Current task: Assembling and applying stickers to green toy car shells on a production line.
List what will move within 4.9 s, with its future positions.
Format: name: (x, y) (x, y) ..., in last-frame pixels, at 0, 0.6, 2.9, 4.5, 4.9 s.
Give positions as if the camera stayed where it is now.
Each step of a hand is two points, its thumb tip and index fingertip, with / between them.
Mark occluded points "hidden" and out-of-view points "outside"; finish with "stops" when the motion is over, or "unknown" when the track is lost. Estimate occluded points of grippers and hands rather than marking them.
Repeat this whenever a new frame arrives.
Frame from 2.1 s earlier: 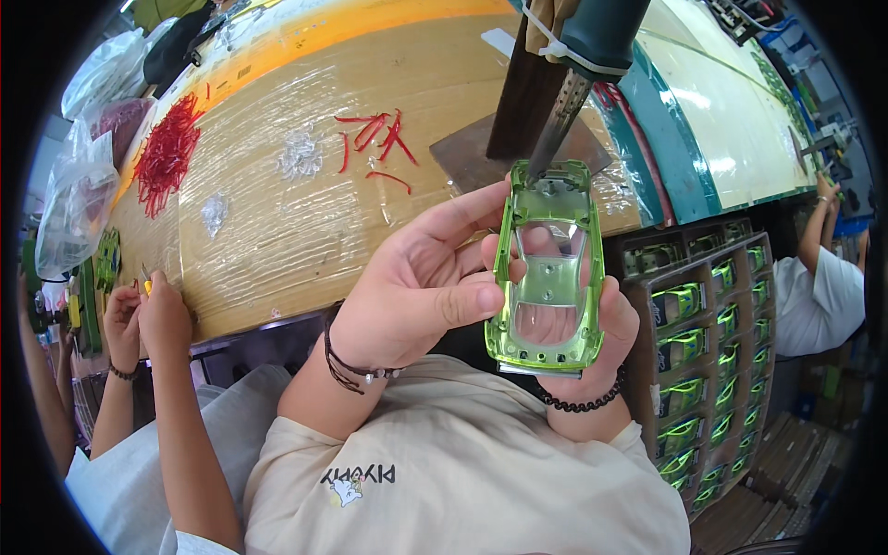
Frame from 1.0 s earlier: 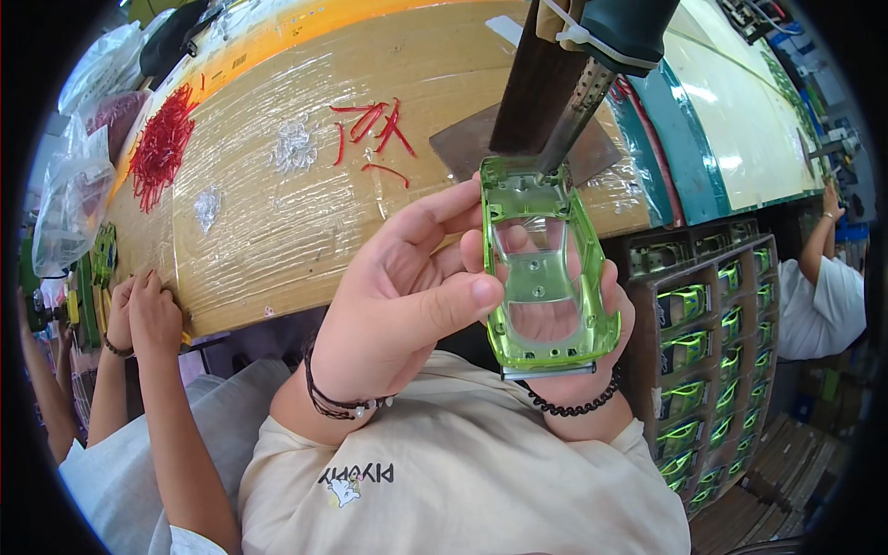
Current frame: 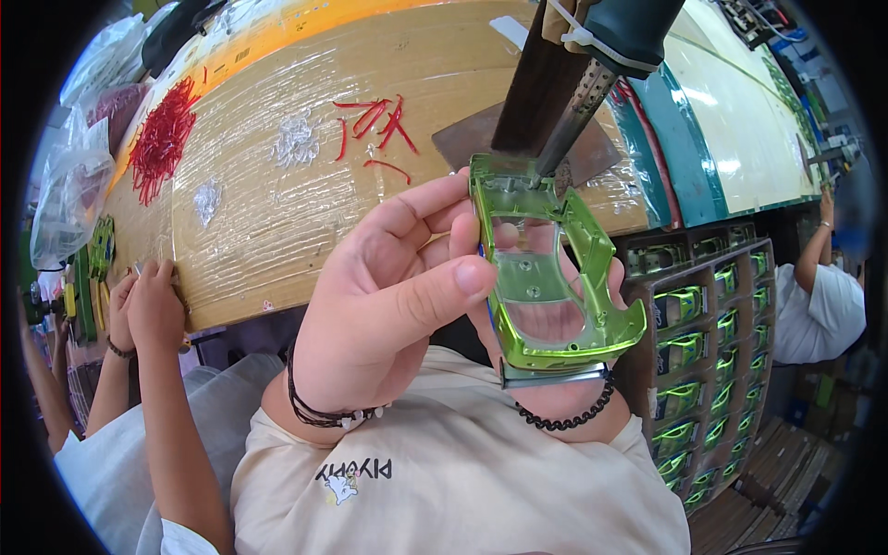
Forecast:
green toy car shell: (541, 271) (548, 318) (704, 477) hidden hidden
left hand: (476, 267)/(475, 179) (502, 349)/(514, 244) (392, 313)/(409, 301) (304, 212)/(310, 201) (226, 187)/(196, 168)
right hand: (634, 258)/(519, 187) (601, 338)/(569, 229) (715, 470)/(724, 461) (526, 336)/(537, 292) (582, 353)/(589, 326)

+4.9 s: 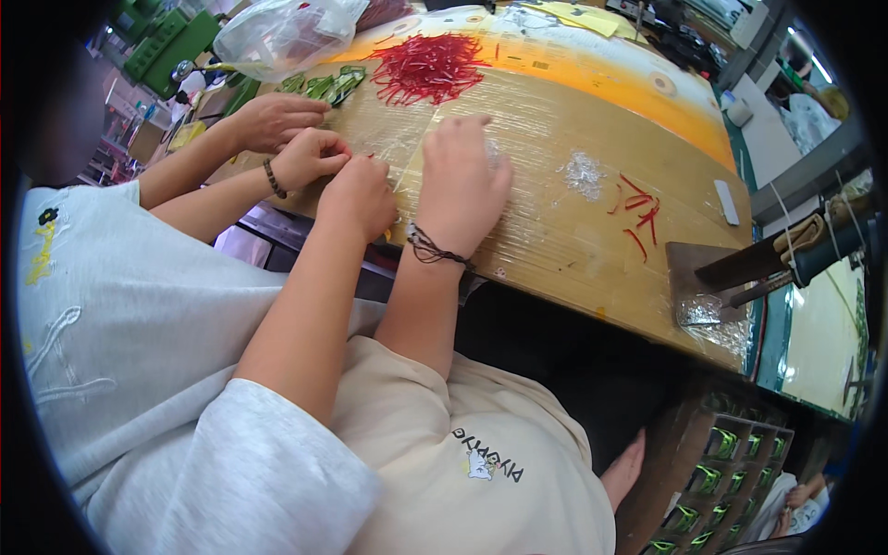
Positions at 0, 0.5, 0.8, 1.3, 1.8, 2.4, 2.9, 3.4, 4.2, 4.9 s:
green toy car shell: outside outside outside outside outside outside outside outside (506, 198) (438, 274)
left hand: (503, 158)/(490, 122) (475, 155)/(449, 126) (485, 153)/(463, 128) (420, 121)/(400, 105) (434, 94)/(419, 86) (418, 92)/(409, 87) (432, 93)/(419, 87) (439, 98)/(407, 96) (368, 155)/(476, 124) (386, 280)/(469, 318)
right hand: (632, 449)/(644, 432) (572, 282)/(562, 261) (540, 172)/(541, 152) (691, 434)/(671, 420) outside outside outside outside (517, 275)/(553, 216) (565, 187)/(563, 176)

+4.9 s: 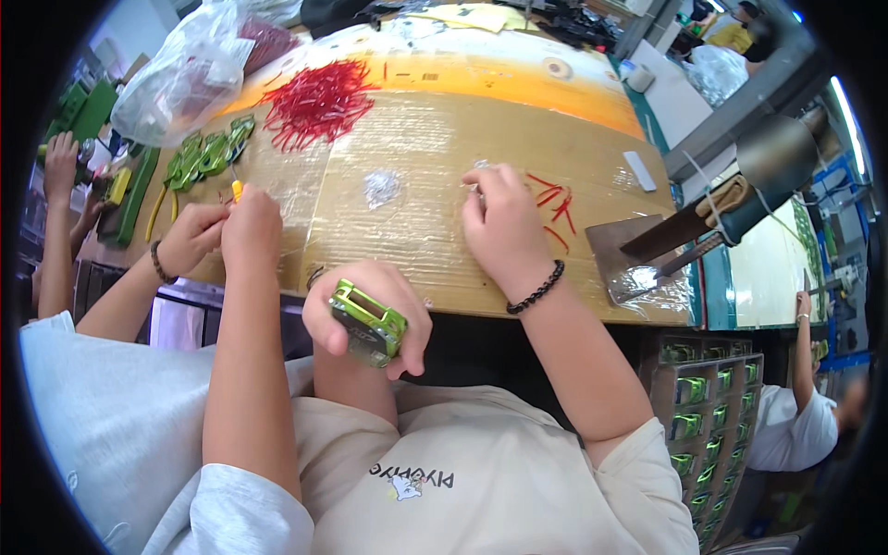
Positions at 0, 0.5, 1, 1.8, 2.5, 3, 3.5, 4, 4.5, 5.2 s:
green toy car shell: (366, 323) (388, 319) (403, 303) (405, 306) (414, 244) (415, 248) (414, 250) (407, 250) (416, 235) (402, 245)
left hand: (319, 345)/(407, 358) (337, 352)/(446, 343) (391, 318)/(486, 290) (405, 316)/(478, 283) (399, 188)/(441, 174) (419, 194)/(443, 179) (418, 189)/(443, 178) (408, 186)/(437, 169) (394, 179)/(432, 162) (375, 180)/(415, 168)
right hand: (473, 199)/(470, 189) (471, 194)/(468, 182) (406, 200)/(413, 195) (401, 210)/(406, 206) (438, 181)/(432, 163) (441, 189)/(433, 180) (443, 180)/(430, 176) (433, 199)/(423, 181) (446, 189)/(445, 133) (470, 188)/(470, 186)

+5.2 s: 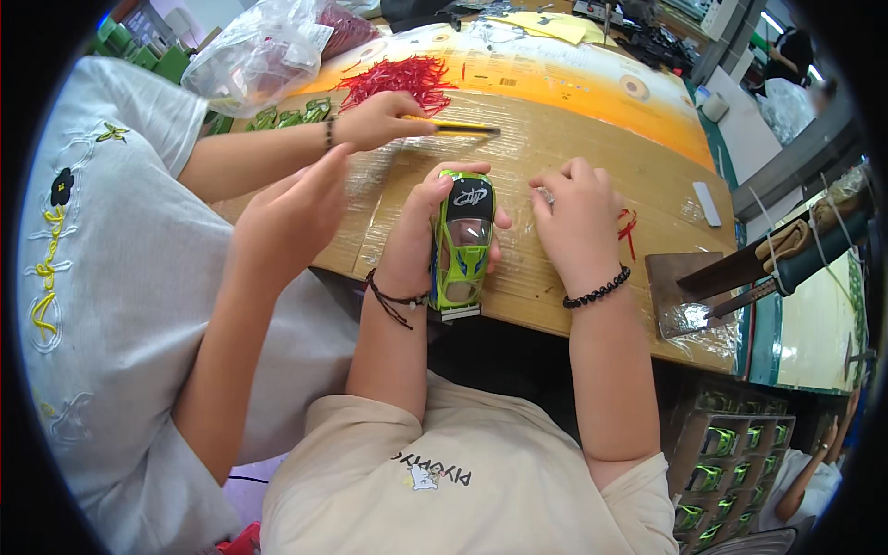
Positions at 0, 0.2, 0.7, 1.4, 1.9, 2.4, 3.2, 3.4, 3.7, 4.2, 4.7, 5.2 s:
green toy car shell: (463, 244) (463, 244) (463, 245) (466, 248) (466, 248) (465, 247) (463, 248) (459, 250) (484, 277) (573, 345) (609, 403) (669, 366)
small clear plastic headlight piece: hidden hidden hidden (522, 162) (497, 182) (494, 182) (484, 183) (476, 184) hidden hidden hidden hidden
left hand: (444, 176)/(486, 170) (445, 174)/(486, 170) (445, 174)/(486, 172) (455, 180)/(496, 179) (443, 184)/(491, 174) (447, 186)/(488, 178) (443, 198)/(479, 175) (433, 201)/(472, 175) (440, 281)/(486, 215) (548, 366)/(588, 292) (604, 404)/(638, 354) (649, 367)/(666, 308)
right hand: (539, 197)/(538, 195) (534, 196)/(536, 194) (528, 197)/(536, 194) (530, 177)/(531, 168) (509, 188)/(494, 183) (506, 193)/(491, 181) (502, 213)/(493, 189) (490, 226)/(479, 198) (496, 299)/(506, 245) (540, 373)/(564, 337) (611, 418)/(655, 375) (702, 368)/(699, 329)

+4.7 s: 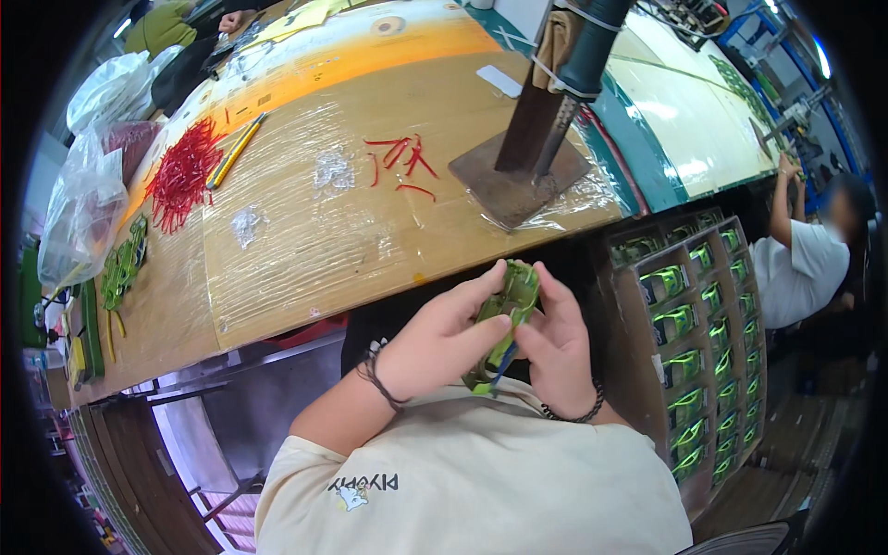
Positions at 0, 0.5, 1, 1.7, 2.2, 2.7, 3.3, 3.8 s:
green toy car shell: (502, 322) (538, 252) (552, 239) (550, 230) (533, 239) (543, 237) (537, 240) (562, 359)
left hand: (496, 325)/(502, 259) (504, 267)/(500, 201) (512, 245)/(491, 174) (507, 221)/(494, 167) (499, 246)/(463, 167) (513, 247)/(478, 163) (505, 242)/(478, 174) (506, 379)/(526, 294)
right hand: (513, 334)/(534, 267) (577, 232)/(553, 198) (587, 219)/(558, 184) (597, 213)/(560, 187) (564, 217)/(520, 193) (573, 217)/(526, 194) (564, 226)/(526, 205) (590, 345)/(580, 296)

